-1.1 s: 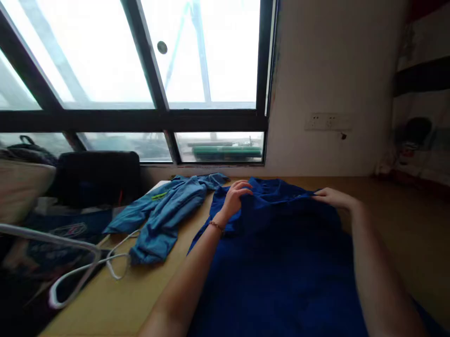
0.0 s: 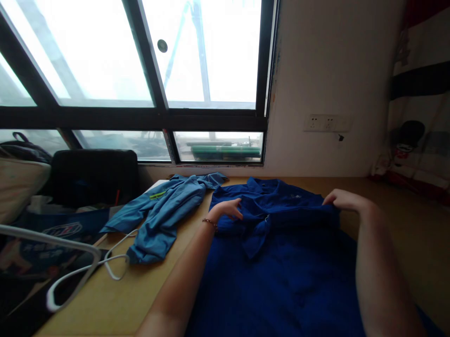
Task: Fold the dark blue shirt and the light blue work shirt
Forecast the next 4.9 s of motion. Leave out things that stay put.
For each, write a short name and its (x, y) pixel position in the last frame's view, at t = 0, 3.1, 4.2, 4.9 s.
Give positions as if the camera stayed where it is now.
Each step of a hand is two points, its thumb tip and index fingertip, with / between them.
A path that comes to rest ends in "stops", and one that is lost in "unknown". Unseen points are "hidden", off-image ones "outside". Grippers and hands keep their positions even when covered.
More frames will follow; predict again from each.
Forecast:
dark blue shirt: (276, 253) (269, 256) (270, 241) (290, 252)
left hand: (243, 220)/(246, 208) (217, 205)/(218, 200) unknown
right hand: (338, 209)/(323, 212) (308, 208)/(308, 200) (312, 185)/(316, 185) (382, 235)/(381, 215)

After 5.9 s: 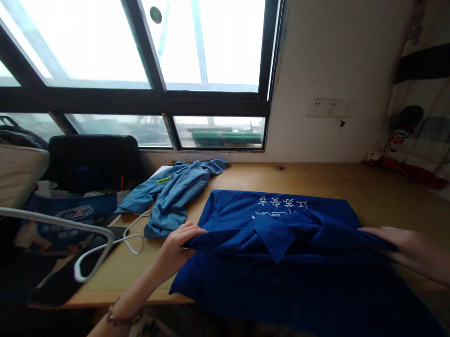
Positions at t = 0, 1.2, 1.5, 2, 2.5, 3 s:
dark blue shirt: (288, 248) (278, 232) (277, 232) (279, 239) (285, 241) (285, 232)
left hand: (196, 245)/(208, 237) (260, 225)/(252, 230) (250, 237)/(248, 229) (204, 255)/(216, 246) (174, 292)/(207, 267) (223, 282)/(226, 262)
right hand: (379, 246)/(359, 234) (330, 244)/(312, 208) (346, 228)/(331, 215) (397, 271)/(360, 252) (400, 266)/(378, 247) (334, 246)/(325, 228)

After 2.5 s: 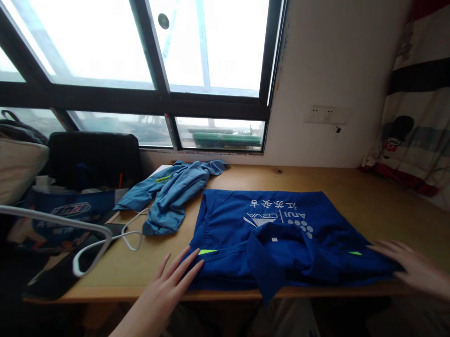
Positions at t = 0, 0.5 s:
dark blue shirt: (281, 242) (281, 232)
left hand: (173, 286)/(205, 263) (220, 278)/(223, 259)
right hand: (390, 267)/(370, 248) (328, 247)/(320, 229)

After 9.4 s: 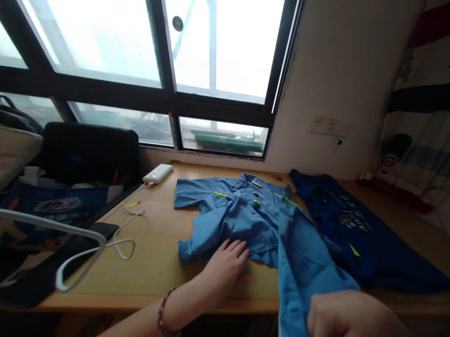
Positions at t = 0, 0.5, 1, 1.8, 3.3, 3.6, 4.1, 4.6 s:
light blue work shirt: (257, 225) (255, 237) (251, 245) (255, 236) (254, 246) (253, 247) (255, 246) (257, 246)
left hand: (247, 273)/(250, 248) (236, 274)/(235, 276) (235, 275)/(242, 271) (246, 205)/(243, 197) (253, 206)/(254, 203) (253, 206)/(255, 204) (255, 202)/(255, 202) (252, 199)/(252, 198)

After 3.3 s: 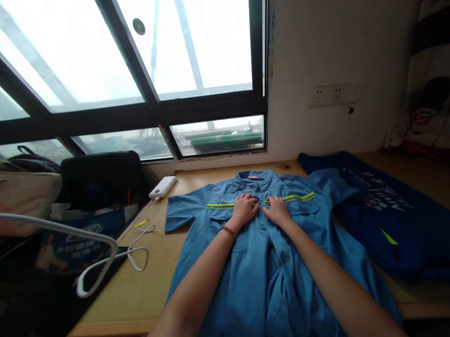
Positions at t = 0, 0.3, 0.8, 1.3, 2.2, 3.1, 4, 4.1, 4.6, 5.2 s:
left hand: (258, 205)/(259, 201) (258, 206)/(260, 202) (259, 201)/(259, 200) (254, 199)/(255, 197) (255, 197)/(253, 199) (254, 198)/(252, 200) (253, 199)/(246, 195) (253, 199)/(246, 195) (257, 202)/(250, 194) (254, 193)/(251, 187)
right hand: (265, 206)/(267, 202) (268, 206)/(269, 205) (267, 196)/(272, 203) (267, 196)/(263, 194) (262, 197)/(258, 201) (256, 206)/(252, 202) (259, 204)/(253, 200) (260, 204)/(254, 199) (262, 207)/(255, 196) (255, 219)/(257, 216)

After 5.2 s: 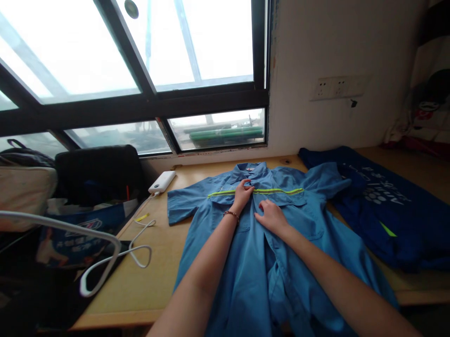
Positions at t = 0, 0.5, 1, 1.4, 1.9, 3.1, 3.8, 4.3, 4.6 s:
left hand: (256, 188)/(253, 182) (256, 188)/(255, 180) (259, 212)/(257, 210) (258, 207)/(254, 209) (256, 209)/(254, 209) (258, 208)/(253, 205) (260, 211)/(253, 204) (259, 209)/(256, 199) (256, 198)/(254, 189)
right hand: (256, 213)/(259, 211) (272, 203)/(265, 204) (273, 202)/(266, 199) (263, 209)/(261, 215) (264, 208)/(256, 209) (257, 211)/(261, 209) (259, 205)/(261, 211) (256, 213)/(257, 217) (262, 222)/(261, 220)

